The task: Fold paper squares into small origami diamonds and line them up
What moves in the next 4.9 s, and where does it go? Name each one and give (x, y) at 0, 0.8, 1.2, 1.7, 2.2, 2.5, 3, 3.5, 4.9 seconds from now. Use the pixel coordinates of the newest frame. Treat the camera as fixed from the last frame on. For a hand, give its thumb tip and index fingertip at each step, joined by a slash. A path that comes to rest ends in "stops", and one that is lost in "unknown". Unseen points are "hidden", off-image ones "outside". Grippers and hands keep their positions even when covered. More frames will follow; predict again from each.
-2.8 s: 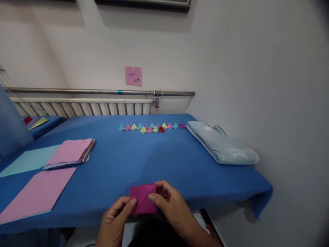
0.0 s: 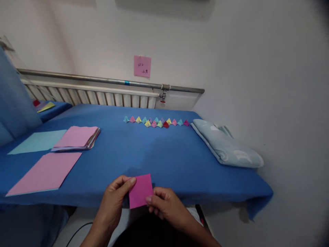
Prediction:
magenta origami paper: (141, 191) (141, 190) (138, 176) (142, 173) stops
left hand: (135, 178)/(132, 187) (139, 183)/(138, 189) (134, 179)/(137, 178) (132, 178)/(140, 172) (137, 182)/(139, 171) (137, 181)/(139, 172) (135, 176)/(139, 173) (133, 174)/(134, 174) (132, 172)/(131, 175)
right hand: (146, 197)/(148, 204) (146, 195)/(149, 205) (147, 181)/(147, 171) (155, 177)/(145, 172) (147, 180)/(144, 173) (147, 178)/(143, 172) (148, 172)/(144, 174) (150, 168)/(148, 171) (148, 166)/(149, 169)

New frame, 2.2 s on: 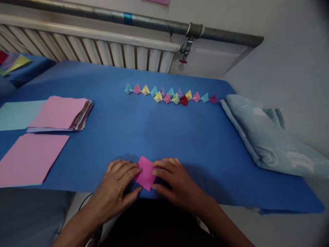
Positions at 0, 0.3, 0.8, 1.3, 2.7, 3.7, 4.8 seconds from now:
left hand: (140, 185)/(143, 170) (140, 184)/(144, 171) (137, 178)/(143, 173) (135, 174)/(137, 172) (134, 170)/(133, 173) (132, 171)/(131, 169) (137, 182)/(149, 172)
right hand: (153, 186)/(150, 175) (154, 183)/(149, 174) (156, 175)/(150, 174) (158, 168)/(156, 170) (156, 162)/(158, 167) (157, 163)/(160, 163) (155, 180)/(151, 173)

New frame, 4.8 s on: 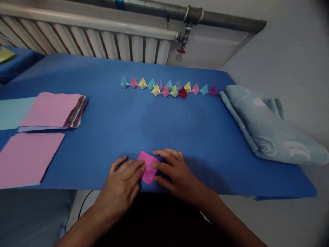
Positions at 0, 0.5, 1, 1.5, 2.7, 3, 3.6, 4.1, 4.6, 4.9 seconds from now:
left hand: (137, 177)/(149, 167) (148, 176)/(150, 166) (147, 167)/(150, 166) (146, 164)/(150, 166) (144, 157)/(145, 160) (145, 159)/(144, 161) (144, 160)/(146, 154) (148, 161)/(146, 155) (144, 162)/(146, 154) (142, 160)/(147, 155)
right hand: (156, 175)/(152, 168) (155, 169)/(153, 169) (162, 163)/(156, 162) (161, 160)/(157, 161) (160, 157)/(158, 161) (160, 157)/(158, 161) (160, 157)/(158, 161) (154, 158)/(158, 160) (159, 159)/(161, 156) (161, 158)/(159, 156)

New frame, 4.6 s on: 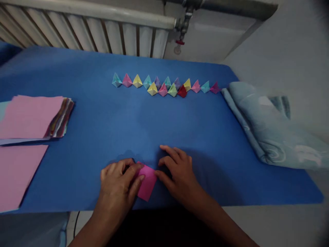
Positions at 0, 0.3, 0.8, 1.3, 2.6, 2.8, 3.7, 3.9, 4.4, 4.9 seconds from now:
magenta origami paper: (147, 181) (146, 182) (141, 181) (144, 181) (146, 185) (148, 186) (149, 192) (150, 189) (154, 183) (152, 184)
left hand: (141, 174)/(143, 164) (139, 173)/(144, 165) (126, 169)/(131, 162) (139, 170)/(138, 166) (137, 169)/(136, 174) (137, 173)/(138, 176) (137, 179)/(146, 178) (137, 184)/(145, 177) (140, 176)/(146, 178) (140, 190)/(148, 180)
right hand: (158, 170)/(159, 166) (159, 169)/(157, 167) (151, 172)/(148, 173) (151, 172)/(148, 173) (169, 168)/(164, 166) (168, 169)/(163, 167) (162, 183)/(159, 187) (160, 183)/(157, 176) (169, 176)/(161, 180) (163, 186)/(155, 179)

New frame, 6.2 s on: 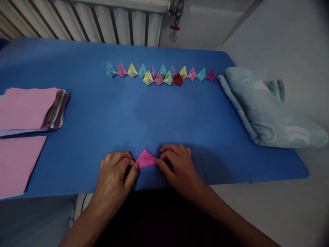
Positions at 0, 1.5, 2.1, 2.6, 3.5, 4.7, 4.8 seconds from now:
left hand: (136, 163)/(136, 165) (136, 169)/(152, 165) (137, 168)/(152, 164) (134, 166)/(150, 163) (137, 165)/(131, 165) (127, 164)/(125, 163) (128, 166)/(131, 161)
right hand: (159, 158)/(161, 163) (159, 158)/(162, 163) (160, 160)/(165, 158) (149, 160)/(147, 163) (144, 163)/(146, 163) (151, 162)/(149, 160) (151, 162)/(148, 161)

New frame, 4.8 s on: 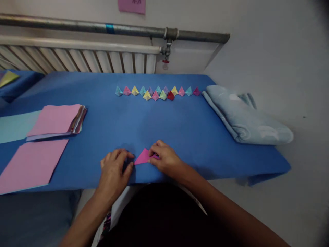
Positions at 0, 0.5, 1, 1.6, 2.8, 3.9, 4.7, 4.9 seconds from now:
magenta origami paper: (145, 157) (147, 155) (151, 157) (152, 157) (155, 155) (158, 155) (159, 157) (158, 154)
left hand: (132, 160)/(135, 157) (139, 169)/(148, 158) (147, 161)/(146, 160) (151, 160)/(146, 156) (148, 156)/(147, 156) (155, 161)/(156, 162) (159, 160)/(159, 167) (156, 157)/(158, 161)
right hand: (151, 158)/(149, 157) (152, 157)/(154, 157) (175, 156)/(176, 154) (175, 155)/(176, 154) (176, 154)/(176, 155) (162, 163)/(165, 162) (166, 166)/(158, 158) (165, 160)/(157, 156)

